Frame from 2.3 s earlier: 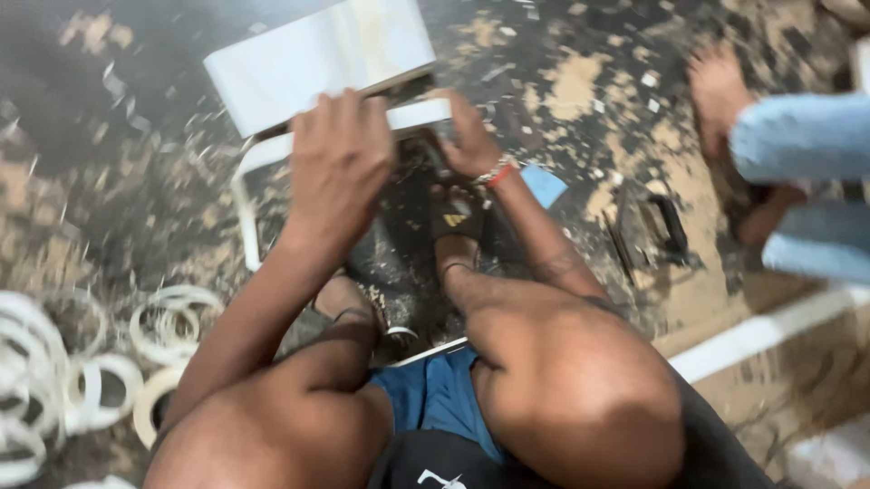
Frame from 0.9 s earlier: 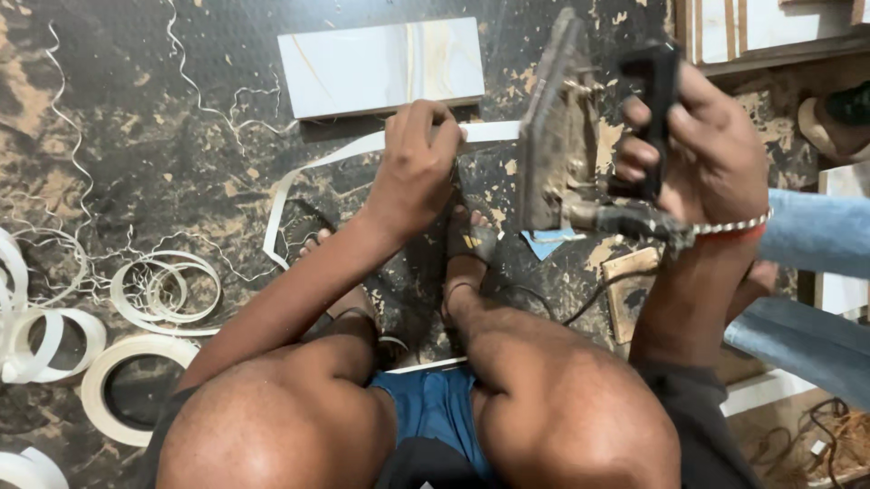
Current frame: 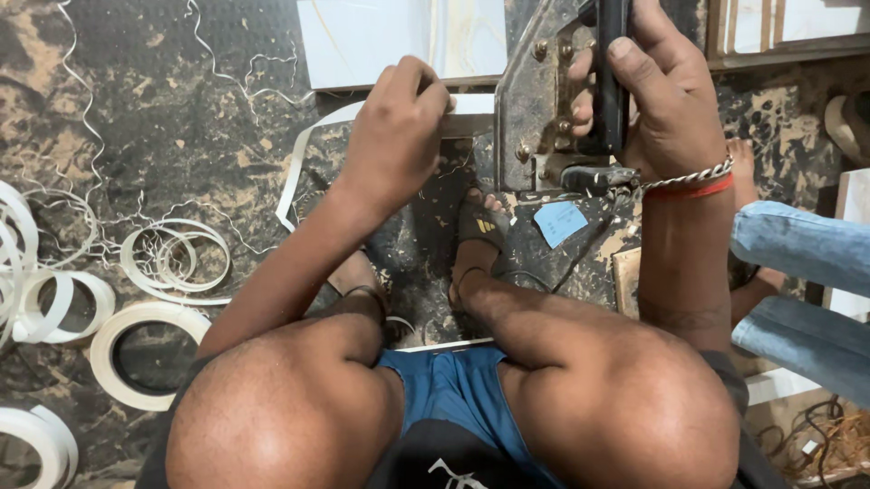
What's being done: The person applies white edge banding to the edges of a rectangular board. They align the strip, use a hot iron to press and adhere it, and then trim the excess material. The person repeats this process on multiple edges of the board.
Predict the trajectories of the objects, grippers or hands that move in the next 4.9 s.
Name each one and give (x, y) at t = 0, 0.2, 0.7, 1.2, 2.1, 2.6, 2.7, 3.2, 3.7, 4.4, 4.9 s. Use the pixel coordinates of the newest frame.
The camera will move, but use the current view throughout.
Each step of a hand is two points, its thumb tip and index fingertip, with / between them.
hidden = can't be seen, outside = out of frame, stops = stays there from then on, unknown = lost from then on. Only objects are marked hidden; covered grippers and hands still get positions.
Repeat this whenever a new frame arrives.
marble-patterned rectangular board: (455, 122) (458, 124) (456, 127) (451, 130) (433, 129) (424, 126) stops
white edge banding strip: (313, 128) (312, 137) (306, 148) (302, 152) (323, 151) (322, 155) (322, 154) (318, 156) (318, 156) (316, 146) (282, 148)
metal iron with black handle: (557, 95) (556, 98) (565, 102) (523, 111) (499, 101) (455, 96) (447, 95) (437, 105) (442, 100) (446, 103) (452, 104)
left hand: (430, 114)/(438, 109) (433, 119)/(444, 112) (425, 122)/(434, 117) (426, 124)/(428, 119) (442, 101)/(432, 106) (432, 97)/(424, 104) (433, 97)/(425, 104) (431, 97)/(423, 103) (432, 96)/(424, 103) (421, 96)/(412, 99) (413, 84)/(403, 93)
right hand: (623, 45)/outside (611, 44)/outside (631, 38)/(613, 29) (577, 45)/(565, 30) (555, 33)/(546, 4) (536, 20)/outside (529, 23)/outside (522, 21)/(512, 5) (532, 18)/outside (527, 22)/(517, 9) (531, 22)/(515, 12)

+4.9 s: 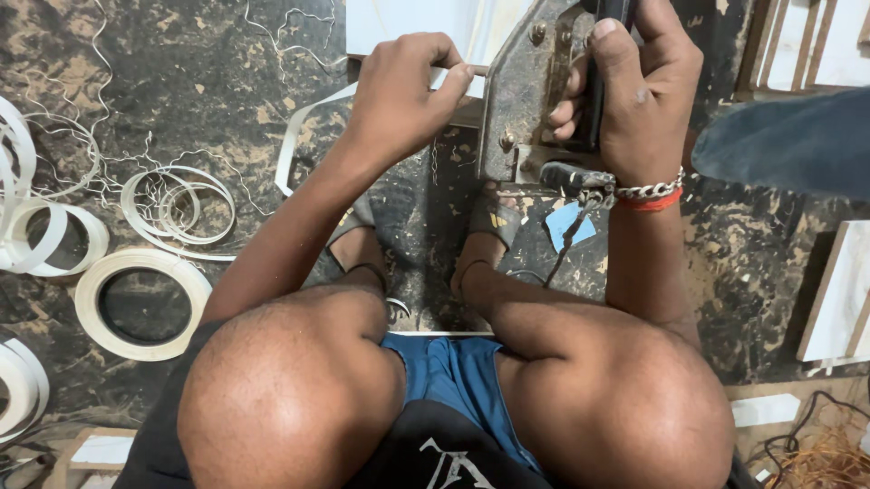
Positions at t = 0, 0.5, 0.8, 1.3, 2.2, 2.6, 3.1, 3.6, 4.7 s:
marble-patterned rectangular board: (465, 109) (466, 111) (484, 117) (512, 120) (522, 122) (548, 135) (548, 142) (582, 127) (536, 121)
white edge banding strip: (306, 111) (240, 119) (191, 103) stops
metal iron with black handle: (541, 92) (549, 99) (577, 105) (617, 109) (636, 121) (704, 194) (655, 302) (682, 310) (682, 310)
left hand: (466, 66)/(452, 75) (426, 95)/(418, 30) (475, 113)/(463, 108) (493, 128)/(491, 90) (477, 109)/(481, 106) (478, 134)/(480, 105) (470, 121)/(472, 112) (529, 114)/(538, 104) (522, 123)/(510, 91)
right hand: (608, 22)/(590, 10) (607, 30)/(591, 5) (636, 38)/(619, 24) (672, 47)/(650, 47) (674, 46)/(646, 58) (742, 166)/(747, 125) (683, 271)/(672, 292) (604, 161)/(651, 105) (535, 66)/outside

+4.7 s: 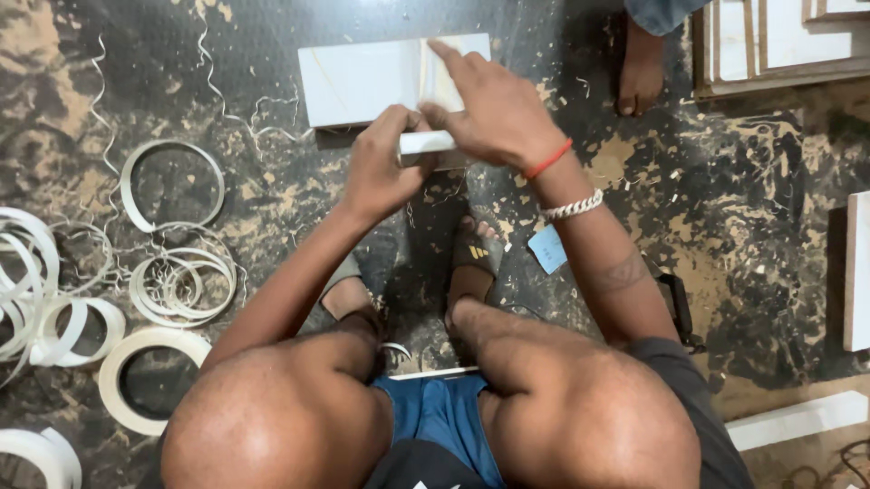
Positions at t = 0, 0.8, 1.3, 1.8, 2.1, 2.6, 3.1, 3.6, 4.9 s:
marble-patterned rectangular board: (438, 152) (457, 156) (435, 183) (441, 190) (448, 183) (449, 191) (439, 182) (458, 177) (462, 176)
flat dark metal blade: (551, 173) (551, 173) (551, 173) (551, 173) (551, 173) (551, 173) (551, 173) (551, 173) (557, 134)
left hand: (438, 155)/(418, 130) (426, 188)/(423, 164) (425, 182)/(424, 155) (424, 197)/(424, 174) (426, 197)/(424, 162) (428, 192)/(414, 159) (428, 189)/(418, 176) (426, 208)/(417, 168) (467, 141)/(505, 104)
right hand: (420, 105)/(439, 35) (277, 174)/(338, 105) (409, 151)/(433, 89) (362, 144)/(422, 86) (289, 190)/(348, 107) (364, 212)/(382, 91) (494, 106)/(446, 51) (303, 183)/(351, 97) (556, 117)/(556, 115)

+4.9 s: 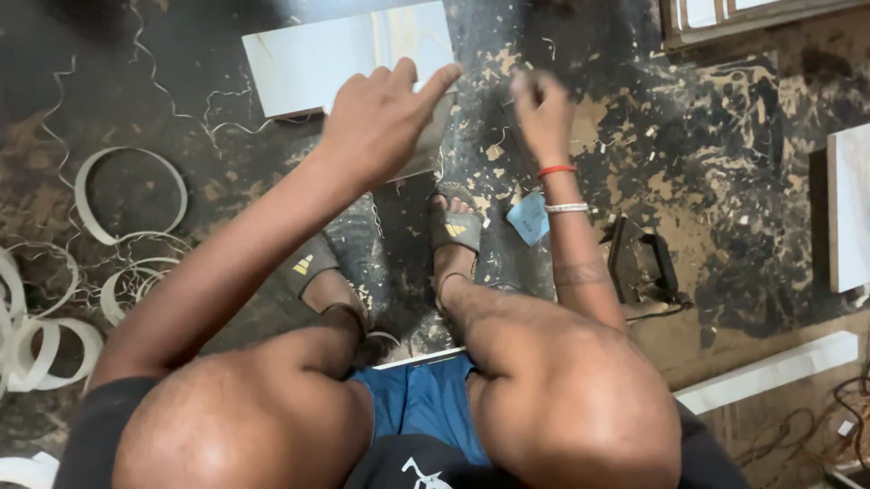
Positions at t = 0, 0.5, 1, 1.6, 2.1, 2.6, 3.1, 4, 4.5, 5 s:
marble-patterned rectangular board: (419, 147) (423, 151) (416, 154) (413, 152) (413, 154) (433, 161) (437, 170) (444, 148) (453, 139) (453, 142)
flat dark metal blade: (525, 98) (517, 119) (501, 194) (499, 215) (492, 226) (497, 186) (499, 110) (517, 125) (547, 112) (603, 63)
left hand: (420, 108)/(453, 64) (443, 81)/(455, 42) (422, 75)/(417, 43) (410, 72)/(412, 38) (412, 74)/(416, 40) (443, 83)/(467, 51) (450, 91)/(476, 66) (450, 87)/(435, 58) (389, 76)/(432, 84) (399, 67)/(443, 83)
right hand: (517, 77)/(519, 76) (512, 128)/(527, 117) (502, 179)/(499, 165) (489, 212)/(486, 205) (478, 220)/(483, 217) (478, 181)/(483, 175) (480, 78)/(491, 83) (514, 87)/(513, 86) (538, 72)/(534, 67) (533, 66)/(529, 57)

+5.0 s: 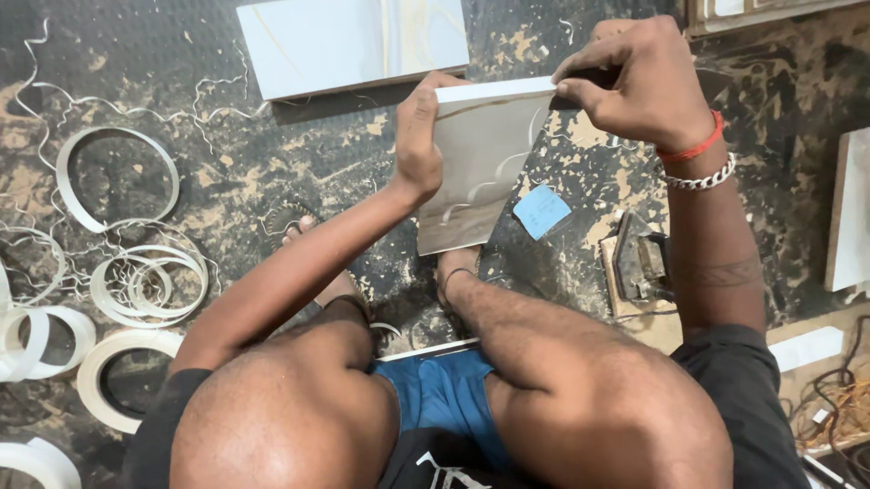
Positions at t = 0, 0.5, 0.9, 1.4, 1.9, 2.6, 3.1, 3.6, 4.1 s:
marble-patterned rectangular board: (478, 166) (473, 171) (469, 181) (418, 108) (474, 65) (487, 155) (454, 163) (469, 167) (474, 171)
flat dark metal blade: (639, 82) (651, 46) (595, 64) (537, 198) (526, 158) (536, 178) (587, 156) (545, 149) (580, 117)
left hand: (427, 86)/(470, 100) (444, 80)/(474, 96) (428, 86)/(472, 76) (351, 55)/(346, 51) (361, 113)/(350, 105) (425, 138)/(409, 69) (420, 91)/(419, 86) (439, 111)/(446, 101) (416, 120)/(455, 102)
right hand: (567, 86)/(564, 77) (521, 93)/(517, 86) (453, 98)/(457, 89) (558, 142)/(544, 145) (560, 91)/(548, 116) (540, 137)/(532, 147) (649, 103)/(615, 105) (551, 101)/(545, 93) (565, 91)/(558, 77)

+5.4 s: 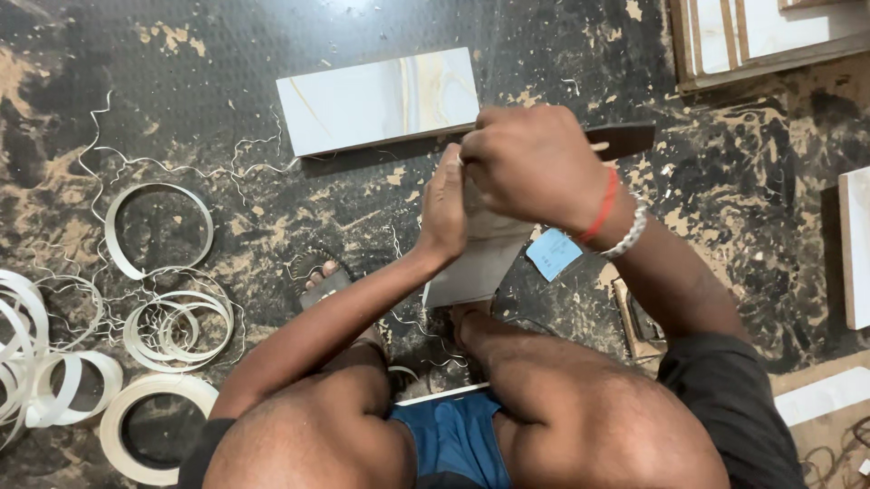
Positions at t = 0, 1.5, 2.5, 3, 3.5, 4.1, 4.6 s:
marble-patterned rectangular board: (483, 244) (374, 235) (378, 249) (419, 276) (415, 275) (411, 284) (414, 287)
flat dark metal blade: (605, 143) (503, 292) (539, 189) (546, 195) stops
blue sandpaper square: (553, 253) (553, 253) (553, 253) (550, 260) (547, 273) hidden hidden
left hand: (450, 164)/(473, 141) (447, 238)/(420, 231) (446, 241)/(428, 221) (470, 249)/(442, 244) (462, 246)/(435, 247) (455, 248)/(430, 252) (456, 250)/(431, 254)
right hand: (484, 169)/(485, 163) (498, 255)/(491, 254) (531, 158)/(531, 148) (550, 262)/(569, 246) (550, 251)/(543, 241) (487, 232)/(513, 195) (486, 226)/(515, 191)

